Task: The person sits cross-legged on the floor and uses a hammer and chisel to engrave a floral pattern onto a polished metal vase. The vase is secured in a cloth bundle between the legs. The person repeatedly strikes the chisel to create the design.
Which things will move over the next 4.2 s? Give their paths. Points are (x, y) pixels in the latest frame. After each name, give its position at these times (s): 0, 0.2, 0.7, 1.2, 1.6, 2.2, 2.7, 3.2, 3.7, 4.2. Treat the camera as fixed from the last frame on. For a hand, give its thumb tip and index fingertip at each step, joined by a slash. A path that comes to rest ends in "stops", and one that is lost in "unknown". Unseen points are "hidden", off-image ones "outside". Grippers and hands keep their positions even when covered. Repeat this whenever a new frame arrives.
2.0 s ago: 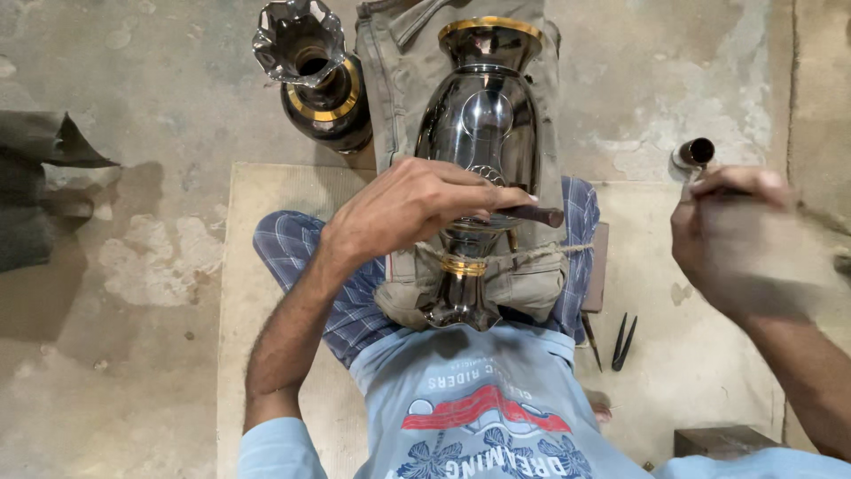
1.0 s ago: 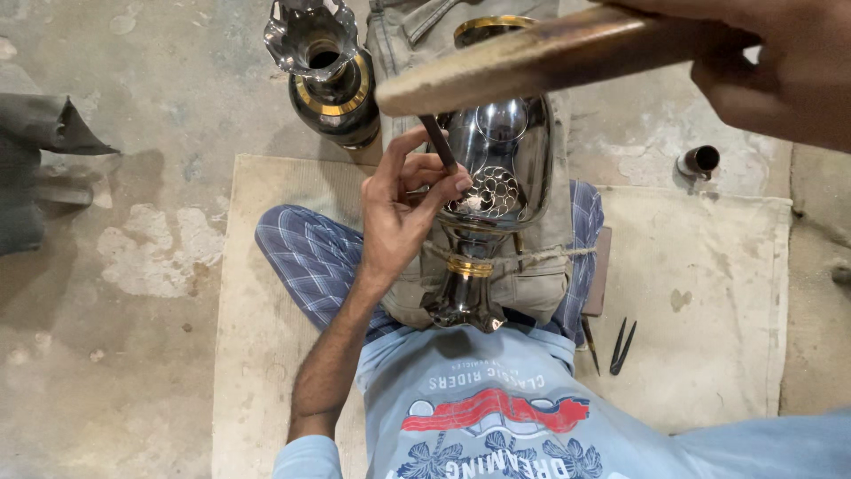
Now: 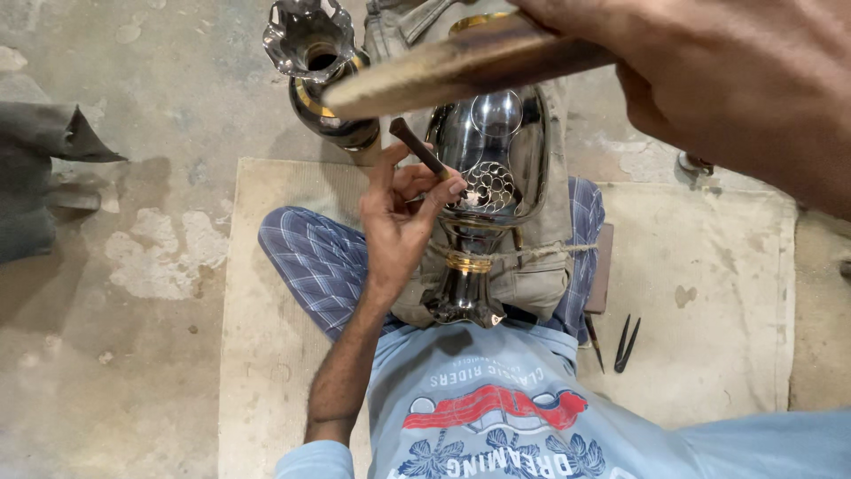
dark metal chisel: (423, 153) (422, 160) (503, 144) (534, 197) (538, 198) (452, 141) (438, 152) (464, 149) (474, 155) (486, 166)
wooden mallet stick: (505, 57) (514, 74) (603, 86) (755, 196) (739, 226) (627, 142) (567, 66) (575, 40) (616, 57) (599, 122)
left hand: (454, 183)/(424, 142) (455, 184)/(425, 154) (488, 186)/(499, 133) (491, 212)/(542, 178) (494, 214)/(539, 182) (470, 178)/(446, 128) (466, 181)/(435, 135) (480, 185)/(459, 134) (479, 191)/(467, 136) (479, 193)/(481, 147)
right hand: (616, 60)/(569, 19) (631, 60)/(576, 18) (684, 145)/(657, 60) (687, 208)/(714, 175) (677, 203)/(701, 180) (687, 196)/(670, 125) (686, 86)/(637, 34) (697, 99)/outside (698, 112)/(682, 19) (699, 154)/(662, 67)

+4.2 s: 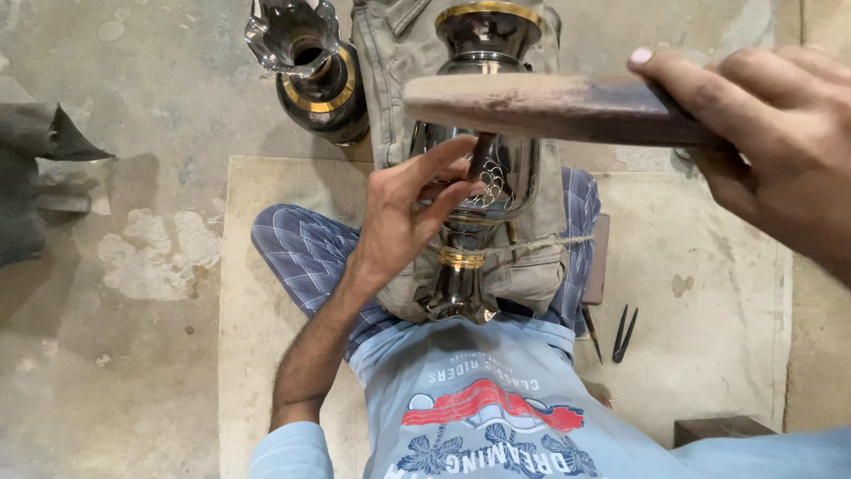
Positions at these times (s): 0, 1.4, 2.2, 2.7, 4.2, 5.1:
dark metal chisel: (479, 158) (517, 145) (502, 136) (439, 133) (493, 117) (544, 192)
wooden mallet stick: (592, 110) (623, 157) (643, 100) (614, 105) (603, 153) (760, 227)
left hand: (473, 186)/(473, 139) (488, 184)/(515, 124) (486, 177)/(495, 119) (472, 171)/(439, 120) (481, 163)/(491, 99) (495, 190)/(546, 168)
right hand: (693, 140)/(654, 52) (667, 208)/(662, 145) (733, 139)/(744, 72) (710, 123)/(651, 60) (665, 216)/(658, 149) (680, 214)/(729, 188)

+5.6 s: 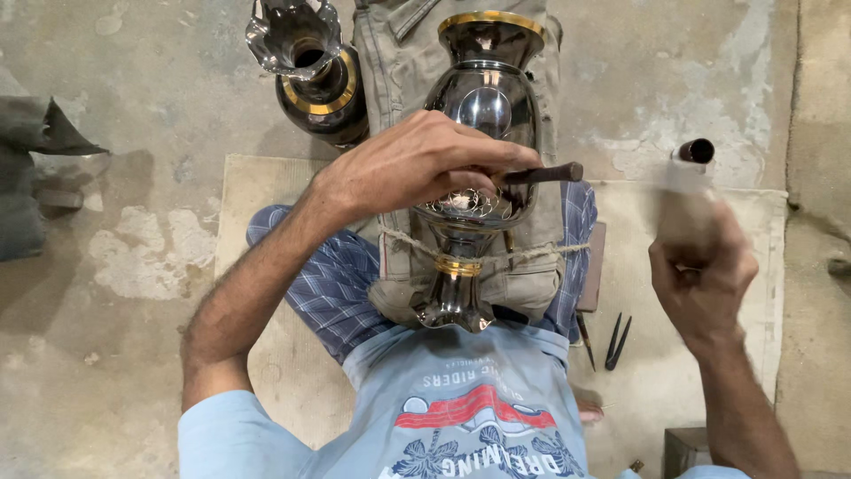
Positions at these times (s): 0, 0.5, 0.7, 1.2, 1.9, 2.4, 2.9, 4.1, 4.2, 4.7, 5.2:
dark metal chisel: (537, 176) (534, 166) (537, 196) (514, 144) (487, 122) (536, 167) (539, 189) (531, 127) (533, 125) (534, 128) (508, 105)
wooden mallet stick: (687, 220) (717, 178) (680, 226) (663, 193) (702, 50) (607, 159) (643, 206) (618, 186) (632, 177) (687, 126) (744, 81)
left hand: (493, 195)/(537, 152) (493, 187)/(536, 142) (486, 197)/(546, 172) (481, 176)/(513, 126) (477, 168)/(485, 104) (497, 190)/(544, 146) (493, 201)/(544, 167) (496, 166)/(531, 107) (496, 168)/(530, 106) (494, 172)/(535, 110) (488, 159)/(502, 92)
right hand: (660, 233)/(709, 194) (668, 222)/(719, 189) (685, 229)/(730, 209) (670, 218)/(697, 177) (745, 129)/(748, 26) (652, 223)/(648, 160) (681, 227)/(692, 195) (651, 235)/(655, 179) (640, 225)/(666, 173) (672, 201)/(713, 140) (685, 144)/(724, 69)

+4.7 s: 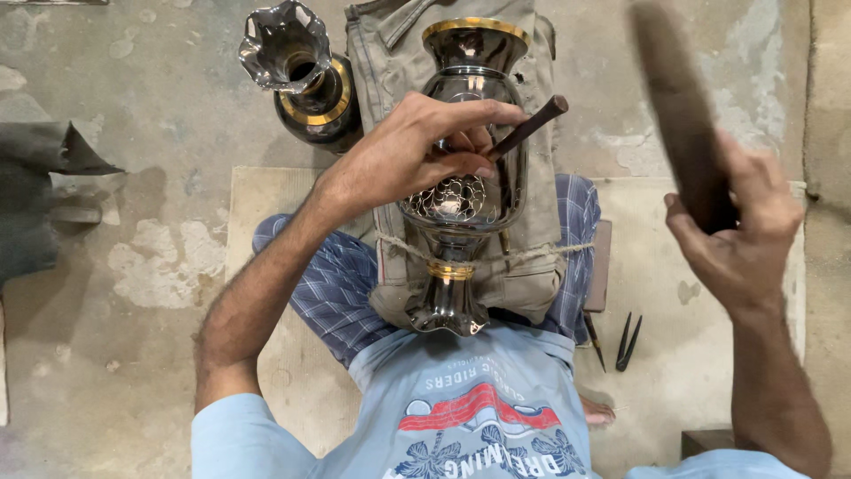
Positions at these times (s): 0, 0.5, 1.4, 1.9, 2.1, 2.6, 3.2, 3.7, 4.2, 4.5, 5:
dark metal chisel: (527, 129) (499, 108) (481, 103) (506, 112) (512, 121) (504, 115) (476, 93) (411, 103) (505, 148) (540, 182) (540, 219)
wooden mallet stick: (687, 120) (740, 72) (618, 52) (632, 82) (630, 105) (659, 79) (635, 102) (681, 244) (653, 161) (635, 191) (635, 229)
left hand: (489, 174)/(526, 111) (483, 162)/(493, 95) (477, 158)/(473, 89) (486, 164)/(499, 103) (486, 170)/(507, 109) (482, 168)/(498, 100) (469, 141)/(473, 83) (426, 155)/(410, 96) (478, 184)/(507, 136) (496, 197)/(535, 166) (493, 219)/(541, 200)
right hand: (677, 196)/(715, 133) (684, 138)/(718, 60) (705, 101)/(668, 25) (706, 150)/(698, 66) (689, 151)/(678, 85) (692, 145)/(706, 61) (701, 153)/(695, 87) (538, 255)/(558, 247) (560, 250)/(589, 224) (551, 266)/(596, 234) (546, 264)/(569, 257)

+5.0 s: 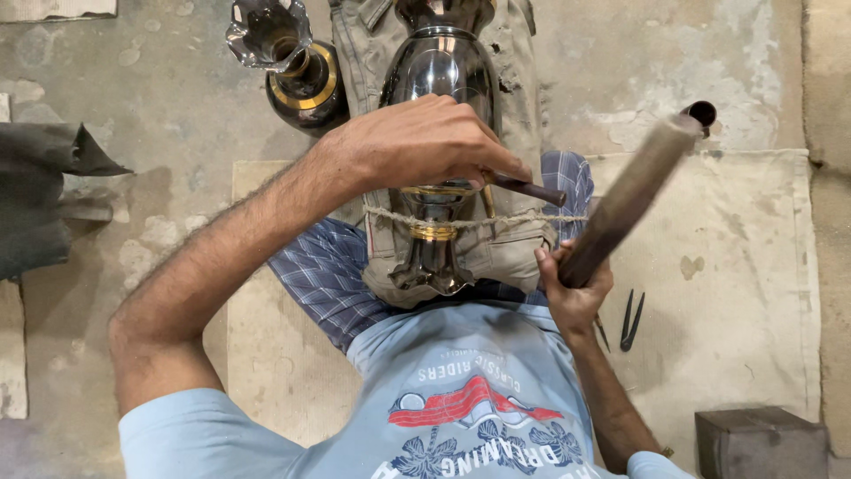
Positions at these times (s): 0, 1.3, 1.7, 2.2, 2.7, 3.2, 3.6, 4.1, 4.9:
dark metal chisel: (527, 189) (469, 125) (442, 130) (442, 132) (487, 135) (513, 166) (519, 177) (518, 137) (527, 161)
wooden mallet stick: (628, 200) (612, 127) (608, 72) (514, 85) (564, 84) (675, 167) (584, 172) (563, 155) (626, 164)
left hand: (480, 191)/(527, 170) (460, 154)/(466, 102) (451, 156)/(436, 111) (454, 155)/(438, 113) (466, 168)/(479, 119) (473, 180)/(512, 151) (474, 186)/(521, 158) (479, 172)/(510, 115) (484, 181)/(525, 142)
right hand: (541, 242)/(564, 234) (596, 213)/(638, 173) (675, 128)/(693, 55) (636, 106)/(590, 27) (639, 142)/(655, 89) (607, 202)/(633, 183) (583, 228)/(601, 203) (582, 221)/(602, 165) (604, 219)/(652, 180)

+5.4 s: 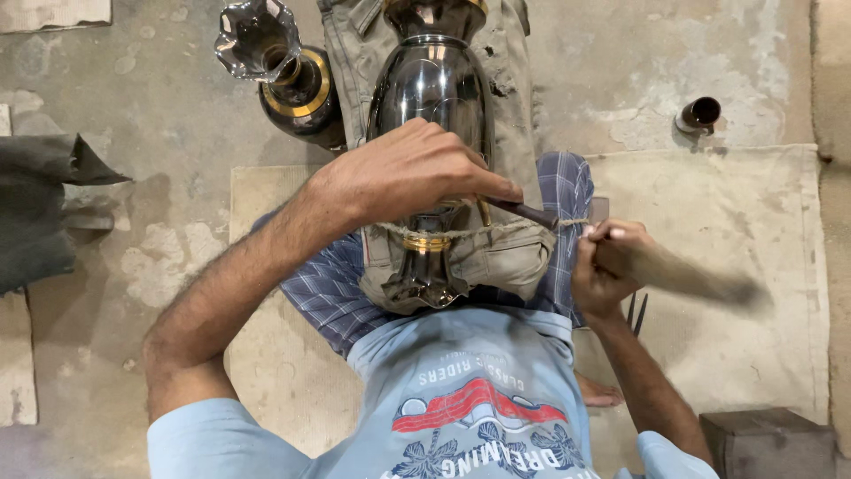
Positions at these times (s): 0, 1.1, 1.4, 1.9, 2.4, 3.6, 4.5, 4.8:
dark metal chisel: (521, 210) (525, 182) (525, 167) (510, 138) (507, 141) (458, 118) (459, 104) (476, 102)
wooden mallet stick: (675, 273) (621, 196) (712, 168) (734, 124) (746, 120) (681, 43) (651, 25) (592, 47)
left hand: (475, 193)/(520, 186) (469, 185)/(515, 161) (469, 177)/(515, 146) (474, 171)/(498, 118) (469, 173)/(491, 124) (458, 166)/(448, 109) (460, 149)/(446, 91) (462, 151)/(466, 94)
right hand: (583, 226)/(614, 222) (582, 233)/(617, 213) (600, 212)/(635, 191) (624, 191)/(661, 159) (645, 172)/(687, 115) (655, 86)/(660, 13) (653, 67)/(653, 7) (646, 92)/(632, 25)

